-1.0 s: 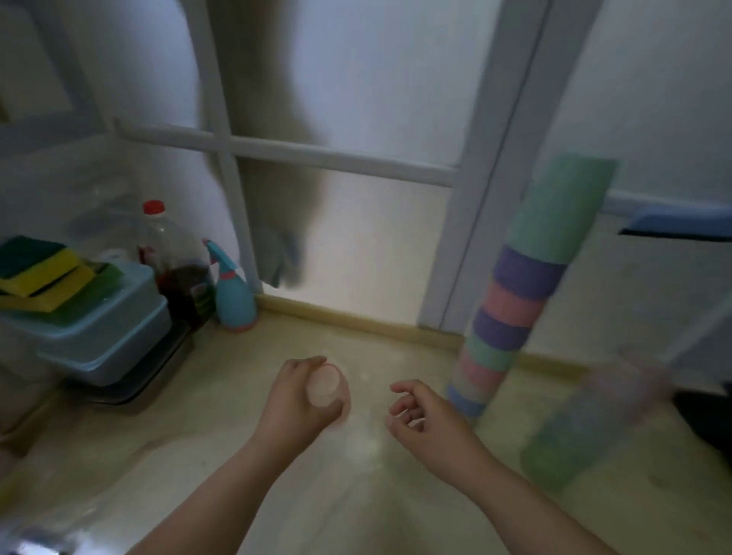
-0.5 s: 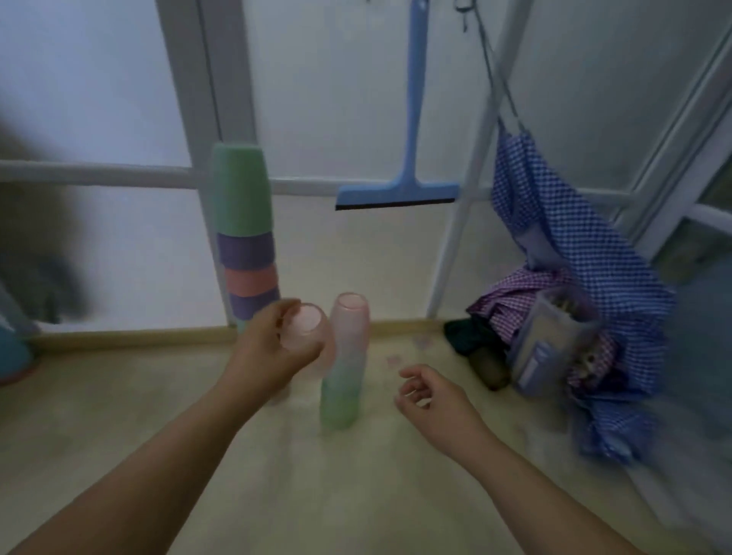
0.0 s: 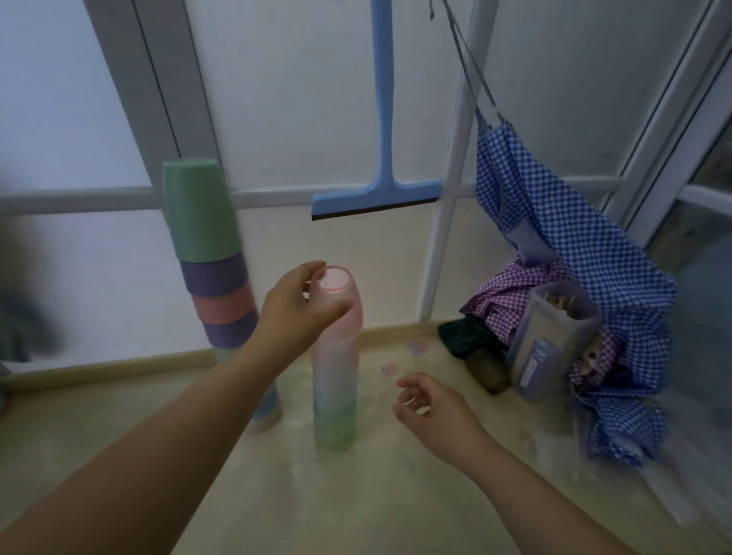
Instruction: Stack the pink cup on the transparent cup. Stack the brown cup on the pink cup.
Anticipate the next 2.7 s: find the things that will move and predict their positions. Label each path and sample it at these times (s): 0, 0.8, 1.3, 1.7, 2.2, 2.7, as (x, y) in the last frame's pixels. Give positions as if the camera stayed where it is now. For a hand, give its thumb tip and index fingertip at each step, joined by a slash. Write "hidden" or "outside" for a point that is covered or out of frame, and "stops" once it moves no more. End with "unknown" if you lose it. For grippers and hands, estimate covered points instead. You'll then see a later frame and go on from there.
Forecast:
translucent pink cup: (336, 301) (338, 327) stops
translucent brown cup: (488, 370) (488, 370) (483, 364) (463, 334) (385, 260) (338, 298)
left hand: (350, 301)/(328, 262) (452, 321)/(439, 293) (438, 372)/(428, 351) (450, 347)/(443, 324) (351, 274)/(343, 246) (286, 319)/(279, 297)
right hand: (392, 402)/(394, 384) (479, 379)/(486, 359) (479, 371)/(499, 353) (458, 344)/(471, 320) (384, 269)/(392, 229) (333, 306)/(339, 268)

